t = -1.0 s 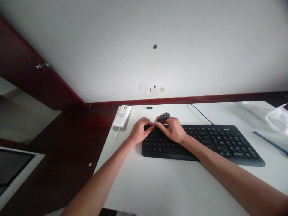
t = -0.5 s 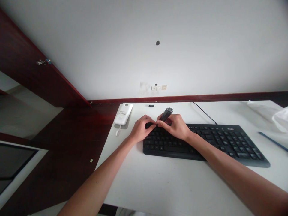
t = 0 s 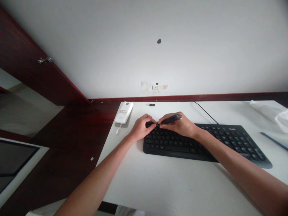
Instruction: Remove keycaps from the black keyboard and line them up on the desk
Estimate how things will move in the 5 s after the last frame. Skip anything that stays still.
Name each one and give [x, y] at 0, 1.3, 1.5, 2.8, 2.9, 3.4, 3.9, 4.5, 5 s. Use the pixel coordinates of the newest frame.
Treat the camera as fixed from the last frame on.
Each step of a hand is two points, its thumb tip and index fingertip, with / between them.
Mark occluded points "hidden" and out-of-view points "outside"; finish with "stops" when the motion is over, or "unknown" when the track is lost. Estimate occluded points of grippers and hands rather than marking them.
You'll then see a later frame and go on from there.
dark keycap puller tool: [170, 119] [178, 105] [181, 104] stops
black keycap: hidden [153, 121] [149, 118] [158, 113] [158, 113] [158, 114] [157, 111] stops
left hand: [155, 124]/[157, 124] [153, 121]/[154, 121] [149, 119]/[149, 119] [156, 113]/[157, 111] [157, 113]/[158, 111] [158, 111]/[157, 113] [158, 112]/[158, 111] [156, 114]/[157, 114] [157, 112]/[157, 111]
right hand: [161, 126]/[159, 123] [164, 111]/[165, 112] [168, 108]/[169, 109] [170, 107]/[170, 109] stops

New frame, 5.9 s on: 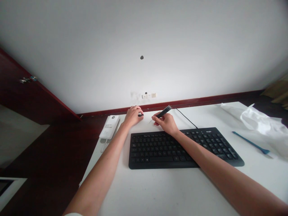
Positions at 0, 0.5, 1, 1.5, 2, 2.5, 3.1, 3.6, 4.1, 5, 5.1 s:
dark keycap puller tool: [163, 112] [163, 112] [164, 112] [162, 114] [154, 121] [152, 126] [154, 127] [156, 130] [154, 129] [152, 126] [152, 127]
left hand: [142, 116]/[143, 115] [142, 116]/[143, 115] [143, 116]/[144, 114] [143, 134]/[145, 133] [144, 136]/[146, 135] stops
right hand: [152, 117]/[153, 118] [152, 117]/[153, 118] [153, 117]/[154, 118] [152, 118]/[153, 117] [147, 130]/[148, 129] [146, 136]/[145, 134] [147, 138]/[145, 135] [149, 138]/[147, 137] [148, 137]/[145, 136] [146, 137]/[145, 136] [145, 137]/[145, 135]

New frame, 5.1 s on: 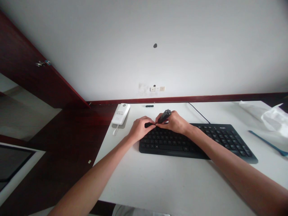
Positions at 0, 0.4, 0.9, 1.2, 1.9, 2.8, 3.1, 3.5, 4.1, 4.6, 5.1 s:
dark keycap puller tool: [164, 116] [166, 112] [168, 119] [167, 116] [165, 112] [168, 106] [166, 107] [166, 106] [159, 109] [140, 105] [140, 104]
black keycap: hidden hidden hidden hidden hidden [158, 118] [158, 120] [156, 117] [159, 121] [160, 124] [161, 108]
left hand: [155, 125]/[155, 125] [155, 125]/[156, 125] [154, 125]/[155, 125] [155, 125]/[155, 125] [155, 125]/[155, 124] [156, 123]/[154, 118] [154, 122]/[156, 119] [156, 123]/[157, 116] [155, 120]/[155, 110] [140, 111]/[141, 109] [140, 111]/[141, 110]
right hand: [157, 125]/[156, 124] [159, 122]/[159, 121] [159, 126]/[158, 125] [157, 125]/[159, 123] [156, 122]/[158, 121] [159, 112]/[157, 113] [158, 114]/[158, 115] [158, 111]/[157, 112] [152, 117]/[152, 112] [159, 128]/[155, 127] [163, 109]/[159, 108]

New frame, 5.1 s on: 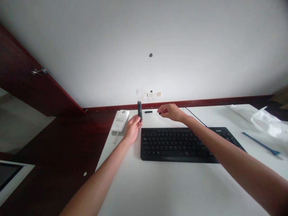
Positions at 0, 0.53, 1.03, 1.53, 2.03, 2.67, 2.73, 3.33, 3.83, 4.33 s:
dark keycap puller tool: [140, 111] [140, 112] [141, 112] [141, 112] [141, 112] [141, 112] [141, 112] [147, 112] [178, 116] [178, 123]
black keycap: [160, 113] [155, 111] stops
left hand: [140, 118]/[140, 116] [141, 118]/[141, 117] [142, 118]/[142, 117] [142, 118]/[142, 117] [142, 118]/[142, 117] [142, 118]/[142, 116] [142, 118]/[142, 117] [146, 121]/[146, 117] [156, 129]/[157, 124] [158, 132]/[159, 130]
right hand: [162, 115]/[158, 114] [157, 113]/[153, 111] [155, 113]/[152, 110] [155, 113]/[152, 110] [156, 113]/[152, 110] [156, 113]/[152, 110] [156, 113]/[152, 110] [152, 118]/[148, 114] [172, 120]/[171, 118] [172, 127]/[169, 126]

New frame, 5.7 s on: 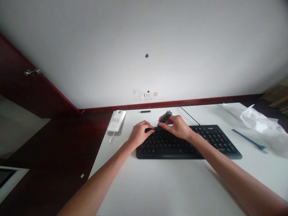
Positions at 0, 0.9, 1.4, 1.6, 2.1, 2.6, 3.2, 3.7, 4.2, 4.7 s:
dark keycap puller tool: [165, 118] [166, 115] [171, 113] [175, 114] [171, 118] [165, 121] [139, 113] stops
black keycap: hidden [160, 124] [163, 121] [165, 118] [161, 124] hidden hidden [162, 125] [163, 126] [159, 112]
left hand: [154, 130]/[155, 129] [154, 130]/[155, 129] [154, 130]/[155, 130] [158, 134]/[158, 131] [155, 130]/[158, 125] [157, 129]/[157, 120] [138, 116]/[139, 113] [136, 116]/[137, 114] stops
right hand: [160, 125]/[159, 123] [160, 122]/[160, 120] [164, 118]/[164, 117] [168, 117]/[167, 115] [164, 121]/[163, 120] [160, 131]/[160, 124] [158, 141]/[155, 137] [163, 124]/[158, 125] [163, 129]/[161, 124] [160, 114]/[158, 113]

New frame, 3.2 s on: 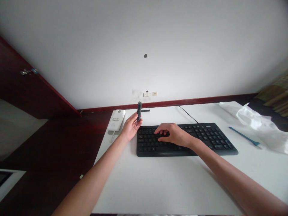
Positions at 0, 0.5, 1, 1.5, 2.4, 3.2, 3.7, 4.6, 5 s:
black keycap: hidden [162, 124] [163, 125] [159, 111] [152, 110] stops
right hand: [158, 139]/[155, 135] [162, 123]/[158, 123] [162, 127]/[161, 123] [159, 113]/[157, 112] [154, 111]/[151, 109] stops

